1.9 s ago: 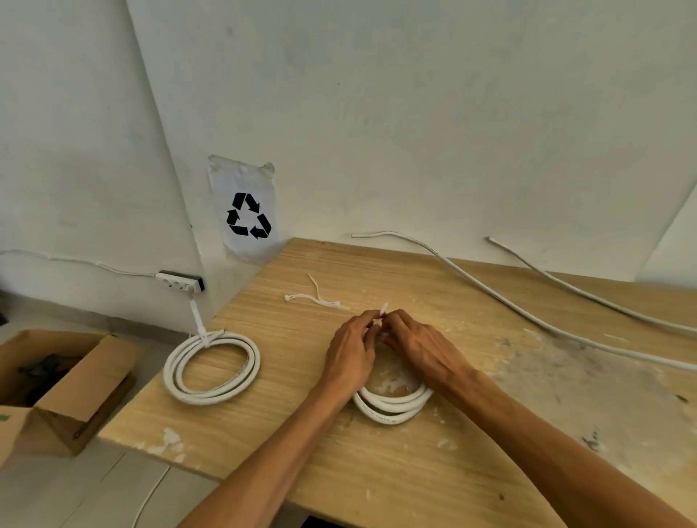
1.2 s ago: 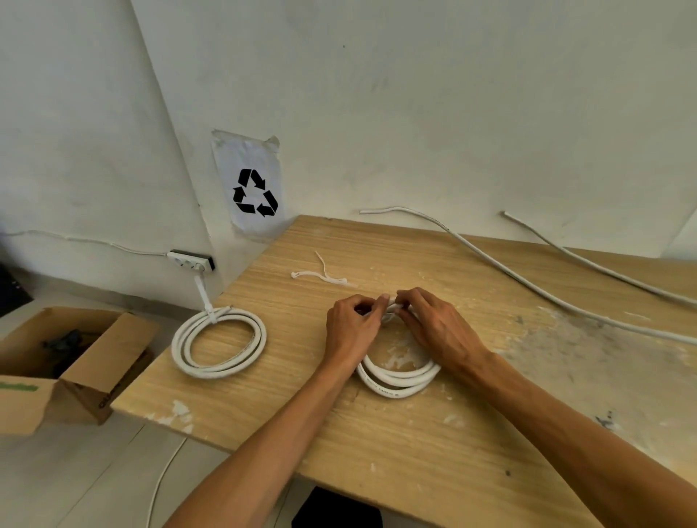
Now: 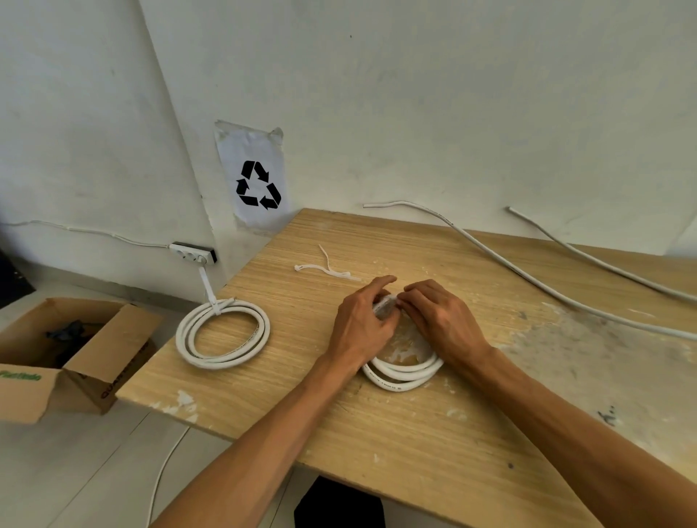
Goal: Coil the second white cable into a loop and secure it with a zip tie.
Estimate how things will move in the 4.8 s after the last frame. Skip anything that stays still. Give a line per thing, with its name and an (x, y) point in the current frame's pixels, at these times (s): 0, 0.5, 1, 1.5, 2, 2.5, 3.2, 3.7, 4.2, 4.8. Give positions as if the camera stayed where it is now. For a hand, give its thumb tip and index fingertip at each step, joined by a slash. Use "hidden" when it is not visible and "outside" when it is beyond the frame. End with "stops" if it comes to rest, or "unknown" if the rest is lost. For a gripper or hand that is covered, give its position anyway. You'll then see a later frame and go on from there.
coiled white cable: (402, 353) (408, 351) (405, 355) (408, 352) (405, 350) (402, 353) (399, 356) (398, 349) (407, 331) (416, 311)
white zip tie: (392, 302) (407, 301) (401, 295) (404, 298) (407, 296) (405, 301) (402, 293) (409, 297) (402, 281) (419, 268)
left hand: (399, 306)/(396, 278) (405, 297)/(404, 289) (400, 300)/(401, 293) (406, 301)/(406, 290) (408, 298)/(404, 296) (398, 301)/(406, 291) (400, 294)/(410, 295) (401, 310)/(409, 295) (380, 292)/(389, 272) (405, 277)/(394, 256)
right hand: (404, 301)/(403, 295) (412, 300)/(418, 299) (400, 295)/(402, 290) (407, 293)/(415, 286) (421, 316)/(416, 289) (419, 312)/(420, 298) (412, 291)/(409, 288) (415, 288)/(413, 283) (410, 266)/(408, 290) (426, 270)/(429, 304)

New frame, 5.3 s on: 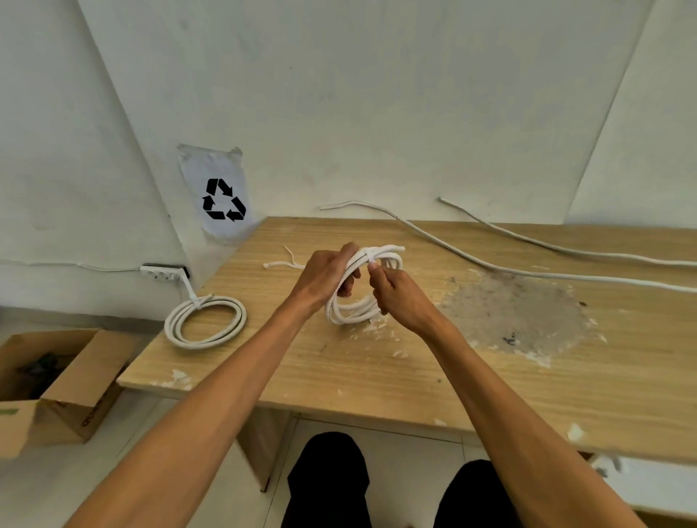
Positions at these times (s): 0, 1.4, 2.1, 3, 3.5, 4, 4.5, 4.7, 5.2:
coiled white cable: (364, 284) (349, 277) (339, 283) (363, 281) (360, 285) (345, 290) (286, 309) stops
white zip tie: (369, 257) hidden (341, 264) (370, 250) (365, 253) (348, 259) (284, 276) (289, 277) (290, 278)
left hand: (359, 244)/(360, 279) (353, 235)/(343, 276) (335, 234)/(329, 268) (329, 257)/(339, 281) (322, 254)/(335, 289) (319, 255)/(320, 293) (262, 280)/(255, 304) (265, 283)/(258, 292) (291, 282)/(285, 289)
right hand: (370, 260)/(374, 294) (354, 256)/(360, 271) (354, 254)/(373, 254) (390, 282)/(399, 278) (390, 285)/(397, 275) (373, 283)/(379, 263) (315, 293)/(318, 281) (314, 298)/(321, 288) (308, 299)/(318, 276)

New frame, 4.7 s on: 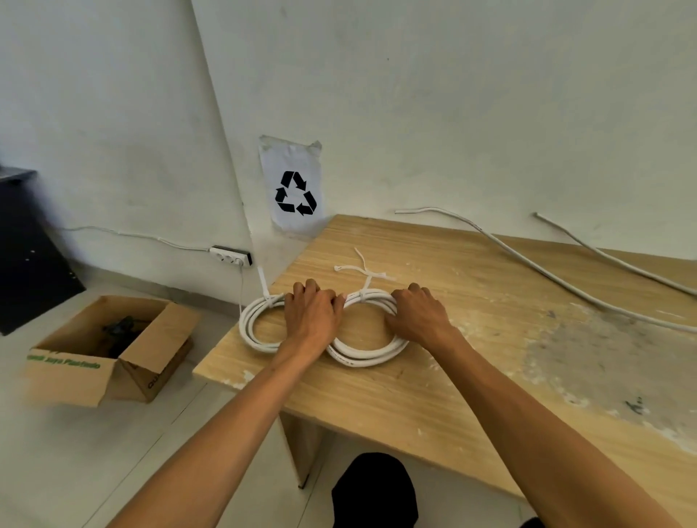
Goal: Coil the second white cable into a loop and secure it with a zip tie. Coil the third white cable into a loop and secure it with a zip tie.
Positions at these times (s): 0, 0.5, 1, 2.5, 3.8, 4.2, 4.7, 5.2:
coiled white cable: (365, 328) (370, 330) (371, 331) (392, 326) stops
long white cable: (564, 283) (564, 283) (564, 283) outside outside outside outside outside
left hand: (340, 291)/(330, 297) (367, 293)/(358, 298) (364, 282)/(361, 305) (530, 309)/(523, 286) (654, 240)/(636, 257) (572, 168)/(525, 216) (522, 102)/(476, 171) (482, 143)/(457, 196)
right hand: (389, 314)/(396, 302) (383, 314)/(394, 289) (389, 317)/(393, 293) (589, 304)/(594, 296) outside outside (604, 152)/(597, 167) (537, 221)/(542, 245)

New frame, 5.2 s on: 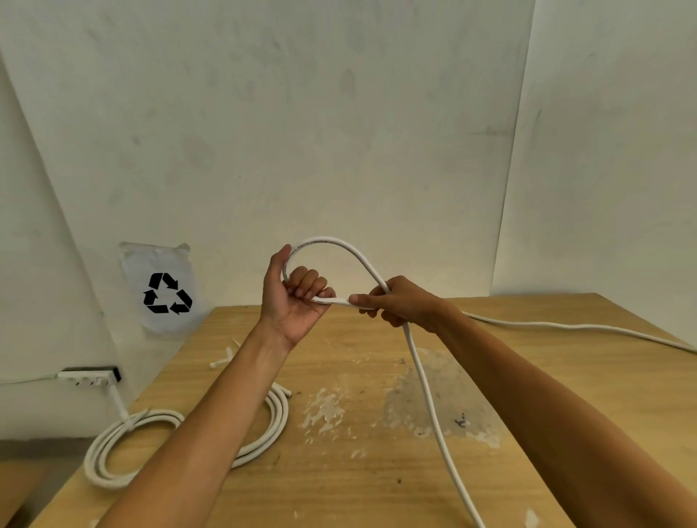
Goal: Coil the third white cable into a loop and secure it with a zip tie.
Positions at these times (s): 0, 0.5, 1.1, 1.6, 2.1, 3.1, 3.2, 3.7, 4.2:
long white cable: (419, 368) (452, 393) (362, 345) (439, 427) (481, 470) (473, 344) (471, 348) (446, 351) (429, 374)
left hand: (296, 249)/(286, 289) (320, 319)/(312, 350) (304, 425)/(306, 397) (338, 405)/(312, 404) (349, 378)/(328, 387) (368, 380)/(351, 356) (363, 377)/(351, 356) (353, 368)/(351, 365) (328, 344)/(326, 351)
right hand: (351, 297)/(364, 313) (386, 369)/(399, 361) (363, 350)/(378, 363) (363, 360)/(370, 373) (412, 418)/(416, 408) (418, 349)/(424, 346) (418, 347)/(422, 345) (379, 349)/(389, 334) (346, 330)/(356, 340)

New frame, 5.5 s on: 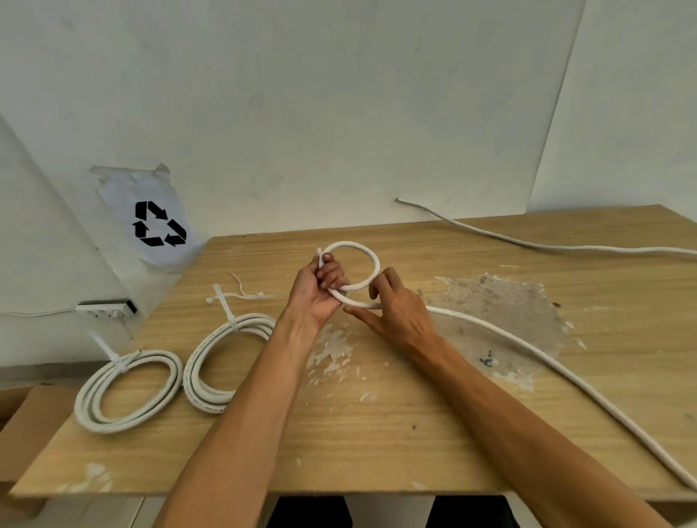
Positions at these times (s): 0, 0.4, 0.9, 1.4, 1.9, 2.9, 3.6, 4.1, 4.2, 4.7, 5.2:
long white cable: (457, 315) (471, 305) (453, 291) (460, 315) (360, 301) (376, 280) (369, 289) (309, 282) (292, 286) (279, 254) (285, 296)
left hand: (323, 250)/(328, 259) (300, 269)/(307, 288) (292, 271)/(287, 293) (271, 257)/(285, 286) (296, 245)/(282, 281) (350, 235)/(370, 278) (359, 246)/(372, 289) (253, 225)/(253, 229) (226, 212)/(216, 219) (240, 216)/(241, 233) (240, 249)/(218, 275)
right hand: (348, 307)/(374, 291) (368, 319)/(381, 290) (340, 310)/(342, 260) (333, 297)/(360, 301) (375, 300)/(400, 311) (343, 225)/(332, 235) (345, 213)/(327, 252) (308, 300)/(309, 314) (296, 310)/(301, 340) (330, 285)/(389, 290) (359, 299)/(391, 303)

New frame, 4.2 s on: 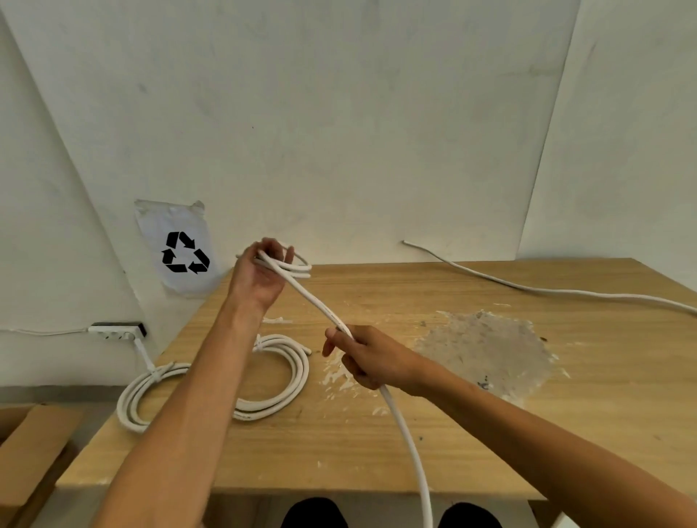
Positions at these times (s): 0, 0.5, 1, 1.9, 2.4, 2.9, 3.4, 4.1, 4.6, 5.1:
long white cable: (321, 307) (315, 279) (319, 313) (350, 318) (358, 317) (359, 328) (362, 340) (352, 304) (363, 339) (360, 338)
left hand: (267, 244)/(262, 249) (286, 248)/(289, 261) (294, 271)/(273, 292) (361, 318)/(365, 347) (353, 309)/(364, 330) (333, 304)/(371, 330) (334, 324)/(336, 354) (327, 291)/(330, 318) (346, 310)/(342, 345) (346, 301)/(346, 329)
right hand: (328, 325)/(329, 351) (356, 306)/(403, 314) (377, 321)/(403, 326) (364, 298)/(355, 302) (380, 305)/(374, 317) (364, 352)/(359, 333) (391, 321)/(394, 322) (398, 293)/(415, 298) (376, 330)/(373, 339) (372, 314)/(373, 315)

